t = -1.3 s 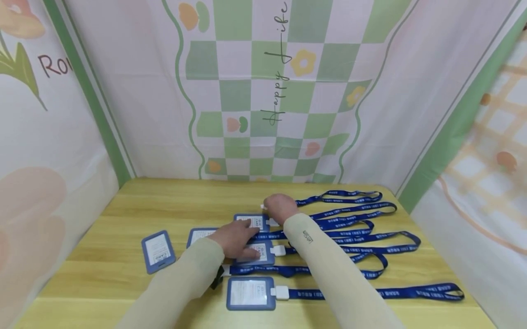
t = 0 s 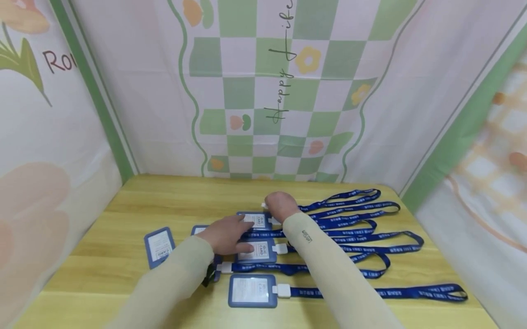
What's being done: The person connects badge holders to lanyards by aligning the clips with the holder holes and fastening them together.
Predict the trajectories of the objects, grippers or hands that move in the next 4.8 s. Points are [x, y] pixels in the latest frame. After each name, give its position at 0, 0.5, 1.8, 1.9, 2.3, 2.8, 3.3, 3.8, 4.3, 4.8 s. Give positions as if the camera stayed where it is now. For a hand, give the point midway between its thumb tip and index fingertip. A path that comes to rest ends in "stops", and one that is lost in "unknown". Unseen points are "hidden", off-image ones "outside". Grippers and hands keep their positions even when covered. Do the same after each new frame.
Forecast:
blue badge holder: [160, 247] [160, 247] [162, 243] [162, 243] [163, 240] [164, 235] [165, 230] [169, 223] [175, 219] [185, 215]
left hand: [265, 237] [237, 233] [188, 255] [188, 254] [188, 250] [187, 248] [188, 239] [189, 230] [193, 225] [201, 221]

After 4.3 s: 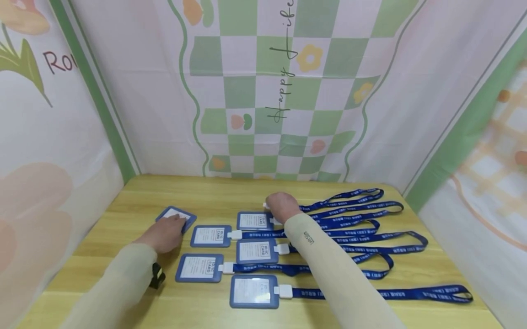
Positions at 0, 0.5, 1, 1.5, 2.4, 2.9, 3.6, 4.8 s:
blue badge holder: [176, 219] [186, 215] [189, 213] [194, 210] [210, 206] [219, 205] [229, 203] hidden
left hand: [194, 225] [202, 221] [205, 216] [210, 214] [224, 214] [235, 211] [244, 211] unknown

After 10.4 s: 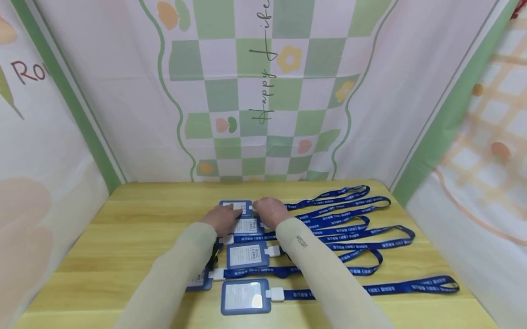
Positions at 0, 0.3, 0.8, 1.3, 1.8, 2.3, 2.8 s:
blue badge holder: [236, 208] [234, 208] [225, 208] [216, 208] [207, 210] stops
blue lanyard with white clip: [310, 202] [310, 202] [303, 202] [295, 202] [287, 203] stops
left hand: [249, 217] [248, 216] [240, 216] [230, 215] [221, 218] stops
right hand: [269, 213] [269, 211] [269, 208] [268, 206] [269, 205] [273, 206] [277, 206]

